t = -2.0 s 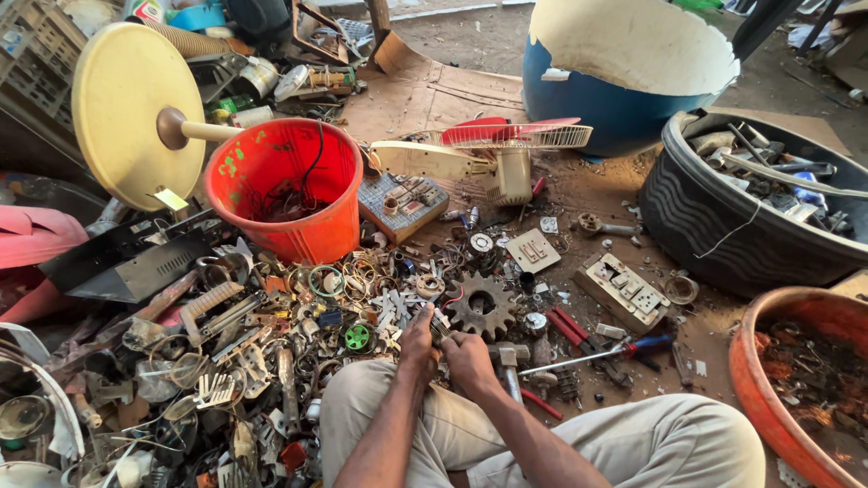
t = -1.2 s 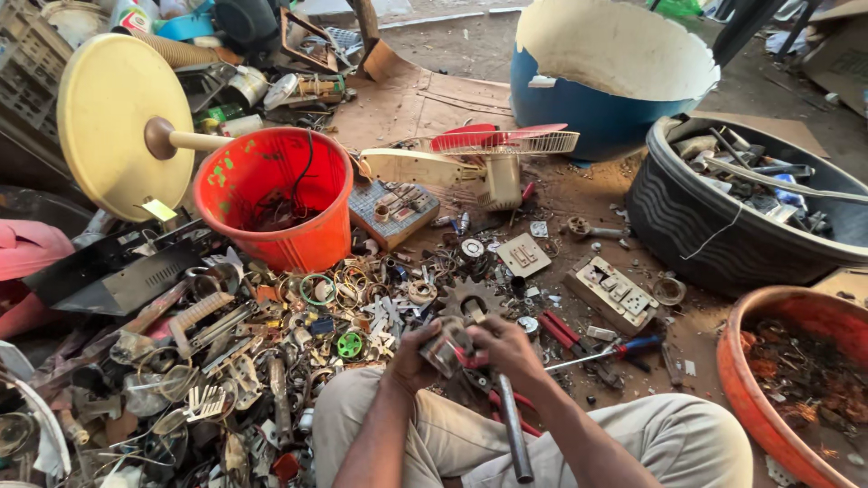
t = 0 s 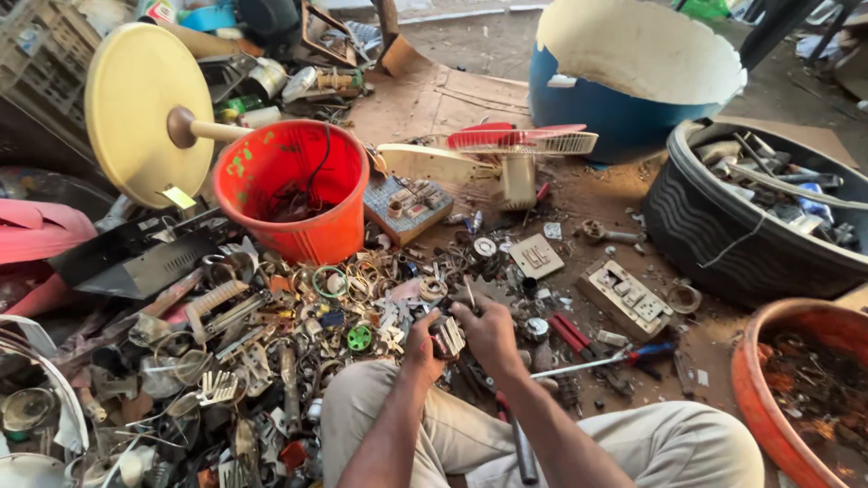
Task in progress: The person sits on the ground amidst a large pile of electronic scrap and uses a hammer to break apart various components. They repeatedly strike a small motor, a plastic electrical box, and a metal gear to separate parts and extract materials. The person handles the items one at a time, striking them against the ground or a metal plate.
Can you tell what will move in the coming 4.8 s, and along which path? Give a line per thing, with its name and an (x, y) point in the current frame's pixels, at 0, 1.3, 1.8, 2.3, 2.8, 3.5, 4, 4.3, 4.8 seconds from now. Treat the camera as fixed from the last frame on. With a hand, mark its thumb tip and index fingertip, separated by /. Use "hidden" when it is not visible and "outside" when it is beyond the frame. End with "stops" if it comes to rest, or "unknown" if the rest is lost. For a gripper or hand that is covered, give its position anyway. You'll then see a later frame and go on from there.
small transformer with red coil and white bobbin: (446, 335) (417, 321) (453, 343) (465, 328) (436, 316) (443, 328) (431, 326) (437, 328) (447, 333)
thin metal strip: (471, 294) (478, 323) (477, 316) (476, 308) (462, 308) (483, 312) (455, 310) (468, 317) (456, 321)
left hand: (435, 309)/(448, 317) (392, 302)/(399, 302) (433, 305)/(460, 325) (451, 316)/(462, 318) (419, 306)/(422, 302) (435, 306)/(430, 299) (413, 302)/(409, 304) (398, 289)/(379, 294) (390, 286)/(394, 291)
right hand: (459, 309)/(462, 306) (461, 336)/(463, 326) (450, 361)/(461, 319) (480, 331)/(477, 331) (442, 322)/(446, 313) (454, 323)/(456, 322) (440, 317)/(438, 324) (445, 324)/(451, 333) (434, 332)/(444, 321)

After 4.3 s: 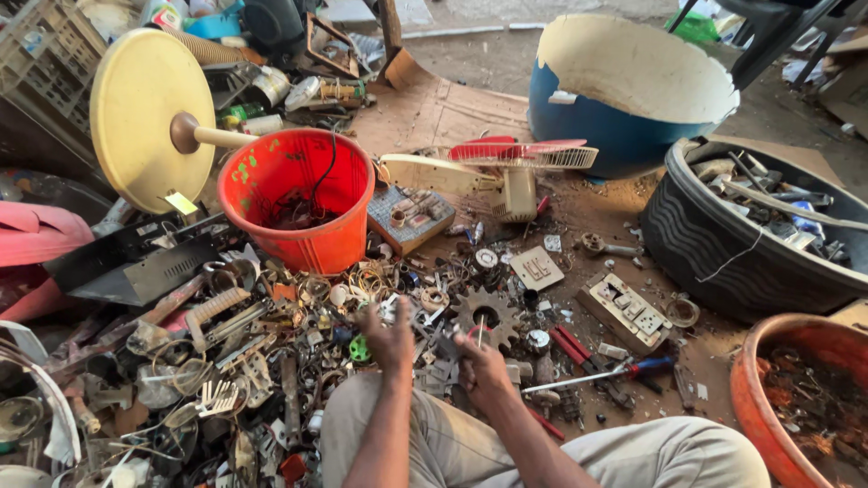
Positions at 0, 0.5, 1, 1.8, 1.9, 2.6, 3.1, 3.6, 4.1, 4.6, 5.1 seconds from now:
thin metal strip: (480, 333) (468, 337) (470, 331) (468, 334) (469, 331) (472, 328) (465, 332) (457, 333) (452, 340) (445, 345) (445, 344)
left hand: (410, 304)/(391, 308) (404, 301)/(407, 306) (412, 306)/(417, 307) (377, 297)/(377, 304) (392, 307)/(375, 306) (424, 314)/(405, 300) (376, 305)/(384, 301) (398, 309)/(422, 321) (410, 320)/(426, 324) (391, 310)/(421, 321) (382, 313)/(427, 326)
right hand: (458, 341)/(463, 350) (446, 349)/(456, 337) (446, 350)/(452, 350) (449, 350)/(453, 359) (450, 347)/(452, 357) (452, 341)/(458, 350) (451, 350)/(450, 357) (446, 353)/(445, 362) (438, 360)/(441, 347) (436, 361)/(436, 360) (434, 358)/(433, 352)

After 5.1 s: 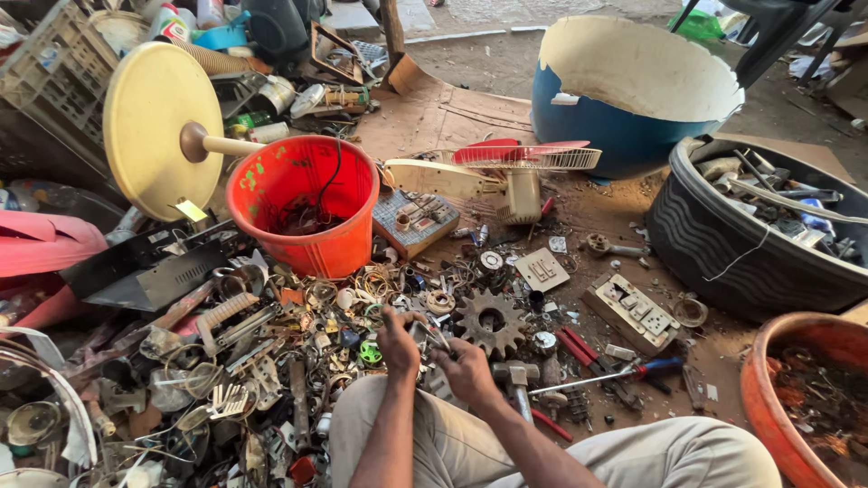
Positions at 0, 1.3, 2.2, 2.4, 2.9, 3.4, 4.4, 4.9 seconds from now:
small transformer with red coil and white bobbin: (431, 339) (488, 359) (519, 392) (521, 390) (517, 416) (518, 416) (475, 386) (399, 359)
thin metal strip: (443, 340) hidden (548, 374) (548, 374) (530, 386) (540, 390) (525, 382) (520, 406)
left hand: (381, 310)/(426, 322) (445, 330)/(487, 346) (501, 389)/(513, 392) (477, 389)/(464, 360) (520, 432)/(522, 409) (530, 440)/(520, 417) (456, 372)/(471, 372) (365, 346)/(390, 345)
right hand: (433, 354)/(432, 347) (491, 382)/(491, 355) (541, 390)/(522, 385) (546, 390)/(524, 385) (521, 414)/(510, 399) (538, 406)/(512, 403) (514, 399)/(508, 393) (527, 415)/(522, 404)

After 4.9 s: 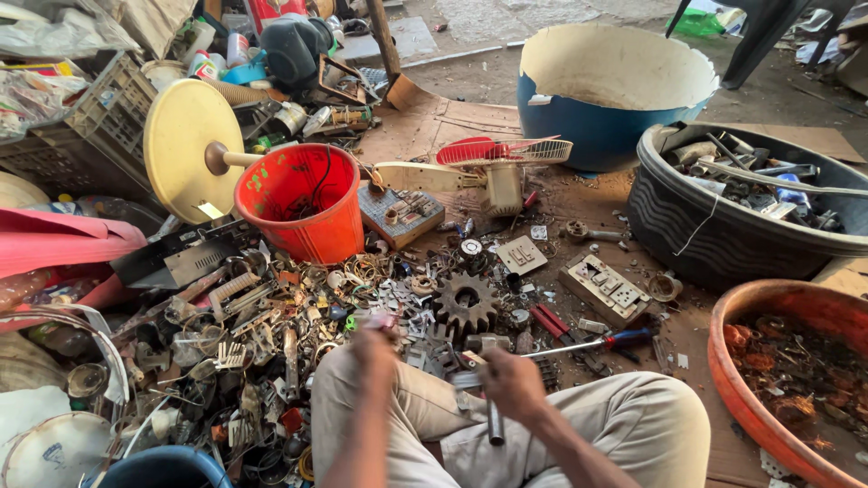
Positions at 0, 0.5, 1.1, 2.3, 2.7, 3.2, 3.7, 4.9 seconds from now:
small transformer with red coil and white bobbin: (380, 327) (395, 333) (405, 315) (453, 348) (451, 349) (450, 349) (449, 353) (440, 336)
thin metal strip: (473, 358) (475, 341) hidden hidden hidden hidden hidden hidden
left hand: (350, 314)/(371, 315) (380, 317)/(390, 319) (390, 306)/(401, 304) (443, 357)/(455, 331) (449, 358)/(452, 334) (443, 358)/(453, 334) (447, 364)/(455, 343) (435, 340)/(441, 323)
right hand: (478, 365)/(477, 358) (475, 360)/(480, 330) (454, 252)/(459, 248) (458, 349)/(454, 337) (465, 349)/(453, 343) (464, 343)/(452, 341) (458, 351)/(449, 347) (451, 354)/(455, 330)

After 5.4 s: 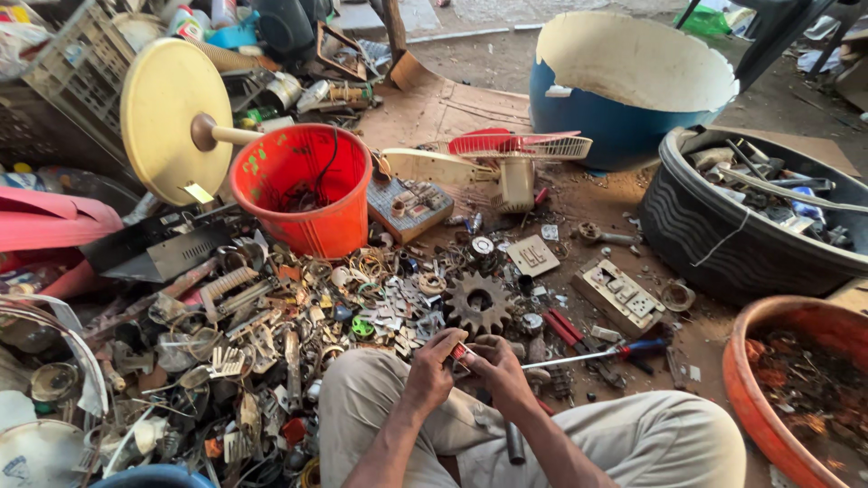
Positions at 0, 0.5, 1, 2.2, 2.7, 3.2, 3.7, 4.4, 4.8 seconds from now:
small transformer with red coil and white bobbin: (461, 354) (466, 354) (471, 357) (479, 353) (468, 348) (460, 352) (457, 354) (450, 351) (446, 345)
left hand: (447, 357)/(462, 332) (449, 355)/(466, 330) (457, 355)/(475, 342) (468, 359)/(483, 349) (452, 350)/(463, 332) (448, 345)/(460, 336) (449, 344)/(458, 344) (440, 345)/(442, 334) (439, 341)/(446, 330)
right hand: (469, 354)/(474, 339) (474, 362)/(466, 340) (472, 361)/(468, 338) (476, 356)/(478, 335) (471, 369)/(477, 329) (474, 360)/(466, 358) (465, 360)/(460, 362) (466, 359)/(457, 349) (464, 356)/(461, 346)

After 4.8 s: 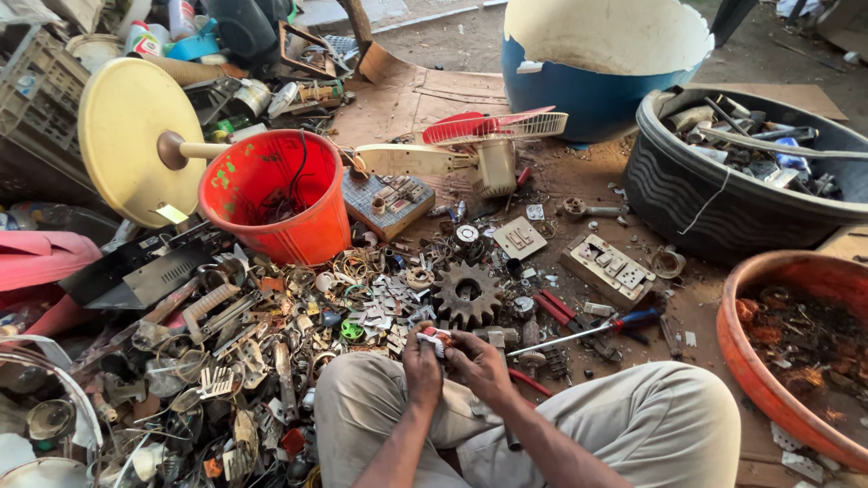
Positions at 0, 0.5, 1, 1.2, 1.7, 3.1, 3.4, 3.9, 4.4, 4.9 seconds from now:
small transformer with red coil and white bobbin: (434, 340) (447, 343) (456, 344) (454, 355) (452, 346) (450, 350) (453, 349) (454, 356) (449, 351) (451, 360)
left hand: (427, 337)/(433, 324) (440, 340)/(442, 329) (455, 361)/(447, 330) (470, 361)/(460, 339) (455, 342)/(453, 335) (445, 342)/(448, 337) (447, 341)/(451, 336) (453, 343)/(458, 341) (430, 333)/(438, 343) (454, 352)/(455, 351)
right hand: (452, 349)/(449, 339) (463, 340)/(455, 336) (471, 337)/(469, 332) (464, 352)/(462, 343) (465, 340)/(466, 335) (461, 342)/(455, 335) (465, 341)/(464, 339) (462, 342)/(457, 339) (468, 347)/(456, 349) (456, 376)/(448, 367)

